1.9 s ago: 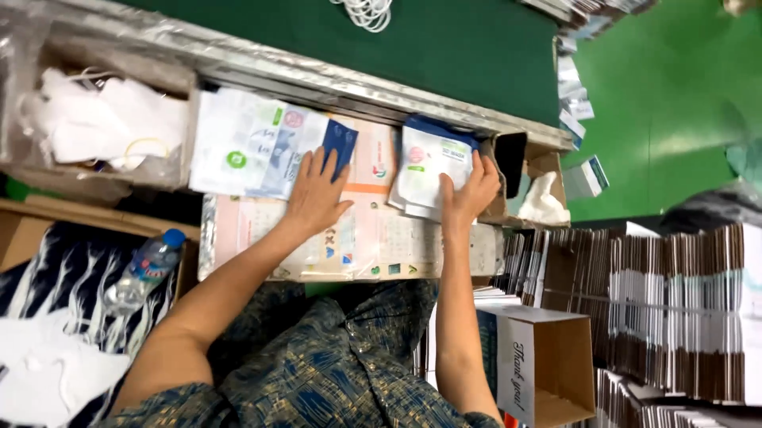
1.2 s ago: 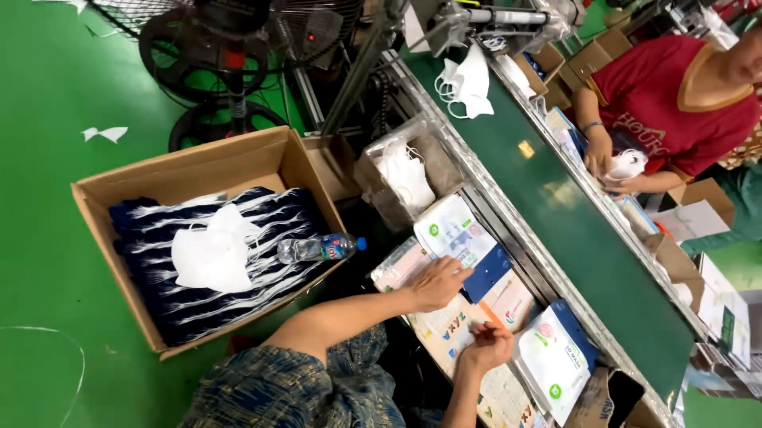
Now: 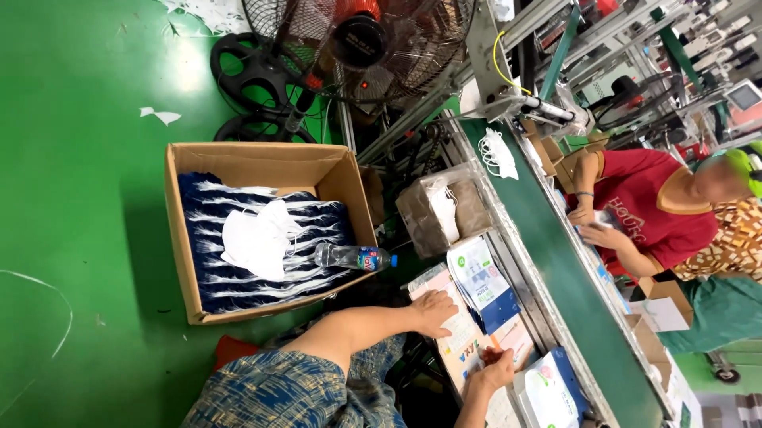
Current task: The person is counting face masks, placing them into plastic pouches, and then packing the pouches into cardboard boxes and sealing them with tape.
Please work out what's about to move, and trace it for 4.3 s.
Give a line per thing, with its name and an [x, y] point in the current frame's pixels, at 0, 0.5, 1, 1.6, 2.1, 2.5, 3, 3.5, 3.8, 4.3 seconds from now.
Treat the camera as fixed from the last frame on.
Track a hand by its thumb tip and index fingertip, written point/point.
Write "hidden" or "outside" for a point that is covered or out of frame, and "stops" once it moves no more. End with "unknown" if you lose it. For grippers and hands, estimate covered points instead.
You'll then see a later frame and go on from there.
bundle of white face masks: [498, 155] [498, 155] [498, 155] [498, 155] [479, 159] [520, 220] [541, 416] [495, 355] [473, 360] [457, 387]
left hand: [446, 335]/[450, 313] [453, 311]/[450, 309] [483, 253]/[482, 250] [502, 230]/[506, 219] [479, 197]/[493, 163] [497, 220]/[505, 215] [480, 315]/[467, 316] [448, 358]/[451, 339] [435, 373]/[459, 338] [421, 383]/[434, 379]
right hand: [513, 349]/[496, 351] [501, 365]/[487, 366] [468, 362]/[453, 366] [465, 360]/[453, 365] [463, 352]/[454, 359] [481, 342]/[485, 340] [499, 390]/[507, 379] [463, 378]/[491, 386] [428, 375]/[457, 363] [424, 377]/[449, 355]

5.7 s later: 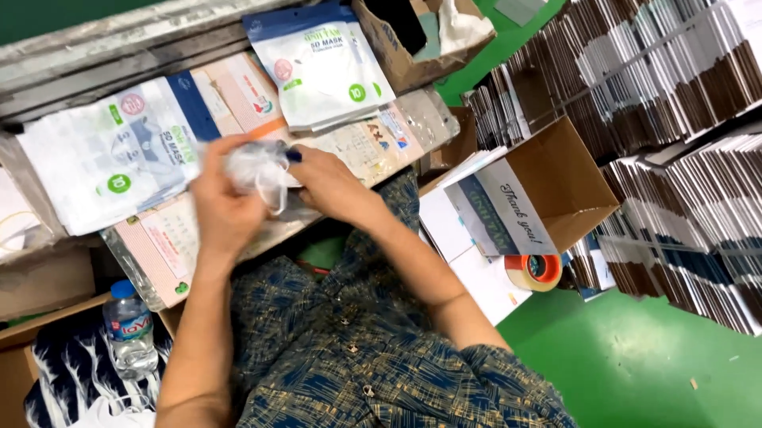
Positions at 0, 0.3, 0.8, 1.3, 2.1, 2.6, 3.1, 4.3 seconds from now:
bundle of white face masks: [257, 170] [280, 170] hidden hidden hidden hidden hidden hidden
white and blue mask pouch: [276, 208] [289, 204] [304, 194] [322, 167] [300, 80] [328, 151] [394, 167] hidden
stack of filled mask pouches: [319, 68] [319, 68] [319, 68] [319, 68] [304, 88] [323, 116] [425, 173] [526, 223]
cardboard box printed Thank you: [532, 193] [532, 193] [532, 193] [532, 193] [532, 193] [532, 193] [532, 193] [553, 222]
left hand: [266, 171]/[239, 135] [296, 204]/[274, 148] [313, 182]/[312, 168] [326, 135]/[322, 130] [299, 83]/[276, 80] [324, 185]/[262, 86] [405, 201]/[396, 123] [500, 233]/[534, 205]
right hand: [295, 181]/[282, 168] [309, 204]/[299, 191] [327, 185]/[330, 161] [338, 139]/[349, 133] [323, 72]/[344, 72] [341, 175]/[351, 134] [428, 160]/[404, 150] [517, 222]/[528, 211]

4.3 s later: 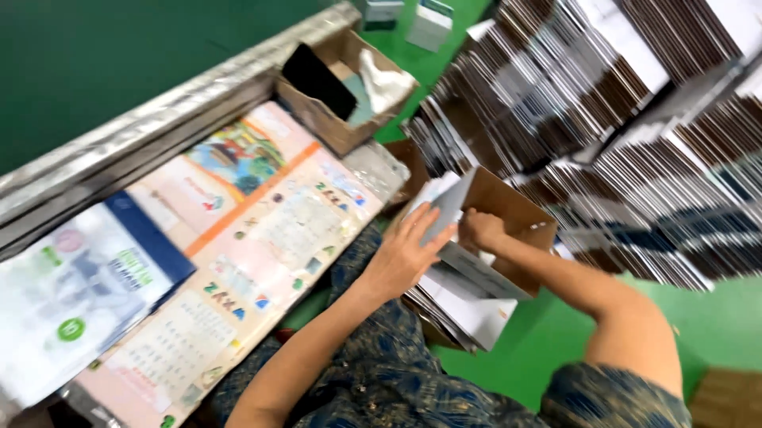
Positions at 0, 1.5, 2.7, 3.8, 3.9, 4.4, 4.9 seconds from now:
stack of filled mask pouches: [468, 234] hidden [452, 247] stops
bundle of white face masks: hidden outside [25, 204] [209, 303] [201, 291] [210, 300] [231, 332]
cardboard box printed Thank you: [482, 232] [460, 246] stops
left hand: [432, 260]/[451, 227] outside [14, 221]/[8, 195] [210, 314]/[201, 292] [213, 308]/[195, 285] [236, 312]/[179, 280] [238, 317]/[235, 295]
right hand: [464, 233]/[471, 220] [202, 287]/[229, 290] [185, 228]/[181, 160] [240, 294]/[232, 253] [245, 288]/[238, 258] [238, 302]/[234, 266] [234, 315]/[227, 265]

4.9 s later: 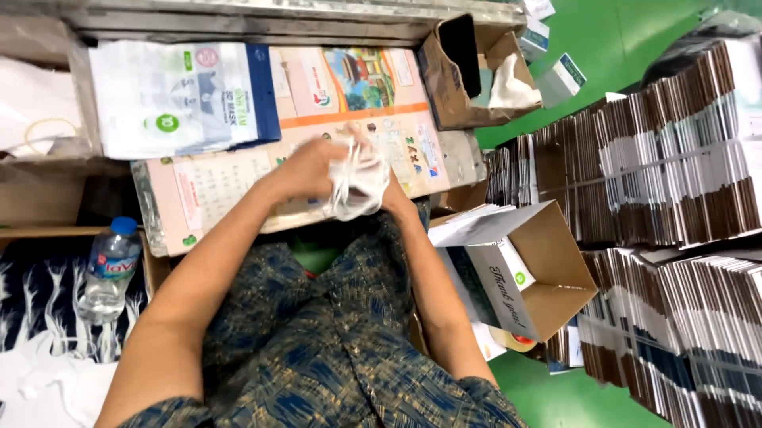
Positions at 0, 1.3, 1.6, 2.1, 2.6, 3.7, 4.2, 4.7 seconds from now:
bundle of white face masks: [356, 176] [358, 151] hidden hidden hidden hidden hidden hidden
white and blue mask pouch: [187, 97] [343, 196] [353, 204] [362, 205] [320, 201] [337, 95] stops
clear plastic water bottle: [109, 271] [109, 271] [109, 271] [109, 271] [109, 271] [51, 241] [159, 218] [200, 304]
blue bottle cap: [124, 226] [124, 226] [124, 226] [124, 226] [124, 226] [33, 211] [196, 169] hidden
left hand: [349, 176]/[358, 157] [378, 133]/[364, 95] [396, 157]/[382, 124] [395, 188]/[382, 163] [353, 187]/[347, 179] [110, 252]/[59, 250] [191, 239]/[125, 200] [241, 306]/[214, 242]
right hand: [344, 173]/[364, 130] [386, 158]/[390, 137] [414, 157]/[407, 153] [428, 184]/[423, 182] [363, 188]/[366, 178] [284, 168]/[301, 176] [110, 188]/[172, 162] [210, 309]/[251, 278]

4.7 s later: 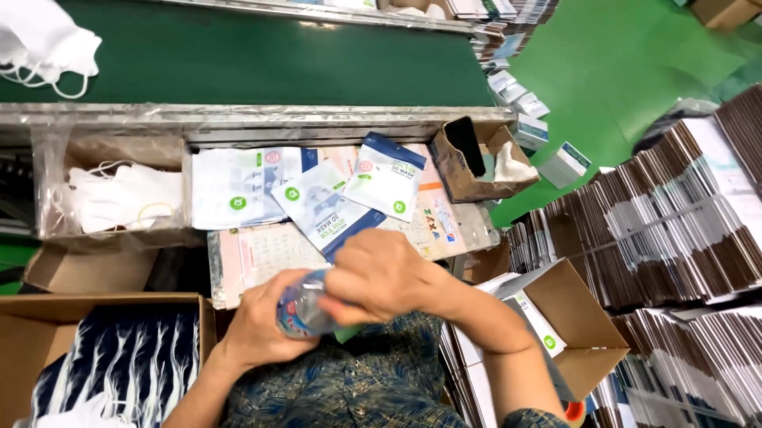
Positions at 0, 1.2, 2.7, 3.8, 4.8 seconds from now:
clear plastic water bottle: [305, 306] [340, 382] [339, 394] [397, 300] [351, 333]
blue bottle cap: hidden [613, 300] [518, 272] [504, 342] [416, 313]
left hand: [316, 329]/[305, 271] [375, 345]/[367, 353] [390, 343]/outside [401, 305]/[394, 242] [326, 368]/[387, 337]
right hand: [318, 304]/[348, 282] [560, 323]/[627, 295] [492, 286]/[522, 257] [509, 365]/[498, 334] [447, 342]/[405, 327]

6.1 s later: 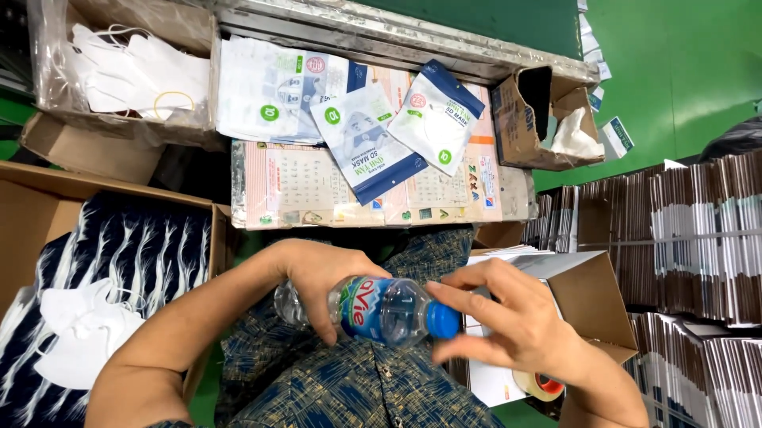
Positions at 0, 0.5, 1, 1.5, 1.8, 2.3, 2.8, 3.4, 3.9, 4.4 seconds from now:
white and blue mask pouch: [367, 143] [367, 143] [367, 143] [367, 143] [347, 133] [277, 99] [278, 71] stops
clear plastic water bottle: [363, 308] [358, 310] [361, 311] [351, 218] [154, 226] [121, 222] [185, 214] stops
blue bottle cap: [443, 319] [430, 327] [427, 331] [398, 198] [140, 188] [117, 196] [203, 184] stops
bundle of white face masks: hidden hidden hidden hidden hidden hidden hidden outside [413, 41] [423, 113]
left hand: [323, 347]/[389, 315] [318, 339]/[385, 318] [321, 344]/[383, 319] [334, 260]/[336, 202] [206, 239]/[148, 223] [154, 231]/[98, 225] [120, 133]/[89, 119] outside [371, 81]/[379, 59] [358, 142]/[366, 156]
right hand: [439, 361]/[438, 287] [435, 349]/[427, 309] [422, 360]/[423, 297] [393, 207]/[405, 193] [344, 190]/[370, 147] [310, 142]/[291, 111] [322, 111]/[319, 101] [400, 122]/[397, 109] [406, 76]/[416, 38] [436, 132]/[422, 118]

